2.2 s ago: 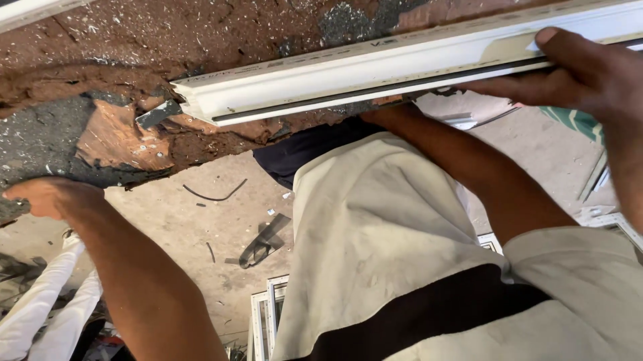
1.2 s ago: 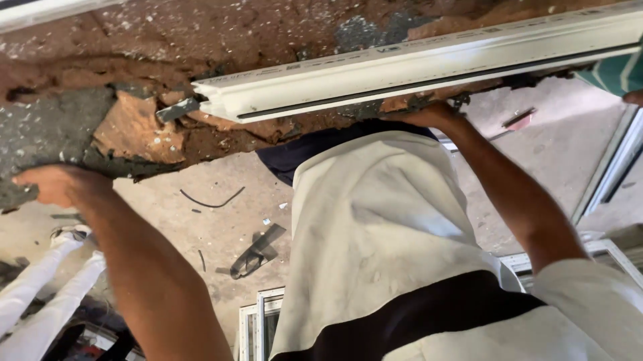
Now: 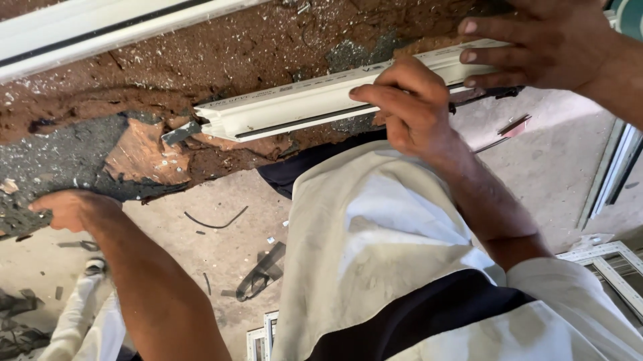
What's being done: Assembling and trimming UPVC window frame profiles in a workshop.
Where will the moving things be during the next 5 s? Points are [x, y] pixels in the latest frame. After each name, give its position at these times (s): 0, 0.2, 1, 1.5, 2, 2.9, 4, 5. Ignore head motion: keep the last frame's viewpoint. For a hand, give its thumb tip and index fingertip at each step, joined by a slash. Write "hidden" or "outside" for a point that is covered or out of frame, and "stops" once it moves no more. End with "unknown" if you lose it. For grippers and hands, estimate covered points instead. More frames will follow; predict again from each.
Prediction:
short white uPVC profile with black gasket: [372, 91] [372, 91] [372, 91] [372, 91] [372, 91] [404, 77] [399, 82] [401, 81]
right hand: [379, 93]/[357, 90] [328, 75]/[304, 75] [271, 77]/[256, 78] [267, 81]/[250, 72] [322, 96]/[318, 101] [411, 57]/[414, 50] stops

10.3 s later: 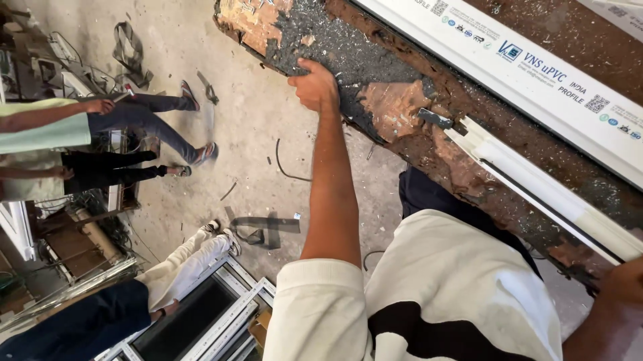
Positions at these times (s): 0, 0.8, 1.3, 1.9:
short white uPVC profile with black gasket: [558, 206] outside outside outside
left hand: [298, 58]/[297, 82] [282, 59]/[287, 76] stops
right hand: [620, 253]/[622, 253] outside outside outside

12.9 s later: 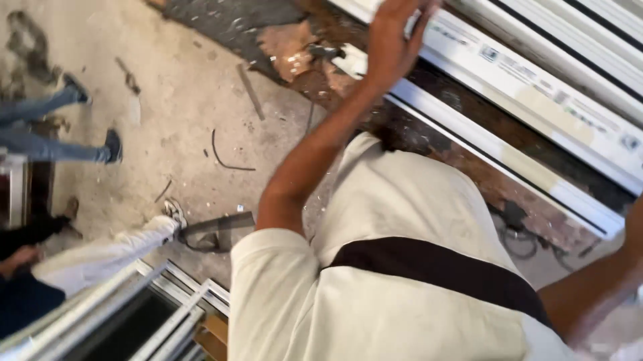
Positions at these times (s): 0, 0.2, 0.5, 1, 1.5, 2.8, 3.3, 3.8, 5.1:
short white uPVC profile with black gasket: [482, 150] [482, 150] [482, 150] [482, 150] [482, 150] [462, 141] [461, 135] [455, 141] [450, 133]
left hand: [439, 23]/[441, 15] [440, 31]/[444, 20] [570, 63]/[580, 52] [608, 106]/[614, 95] [614, 128]/[640, 108] [432, 46]/[440, 33] [432, 44]/[432, 28] [428, 51]/[432, 30] [450, 63]/[428, 59]

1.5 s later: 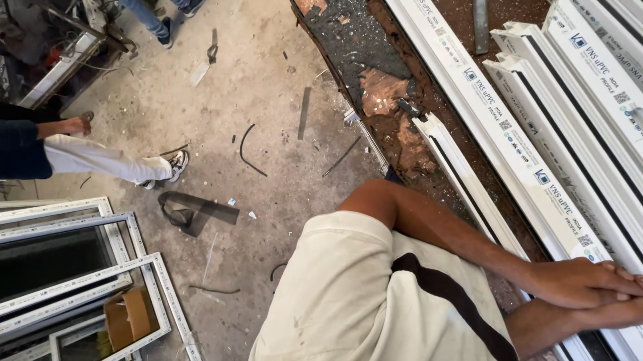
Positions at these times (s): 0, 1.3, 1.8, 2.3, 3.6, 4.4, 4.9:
left hand: [614, 288]/[640, 280] [498, 146]/[509, 139] [498, 145]/[505, 133] [491, 148]/[503, 134] [506, 166]/[488, 155] [506, 154]/[489, 148] [501, 157]/[487, 155]
right hand: [602, 281]/[633, 282] [510, 248]/[527, 244] [481, 230]/[495, 206] [467, 215]/[491, 193] stops

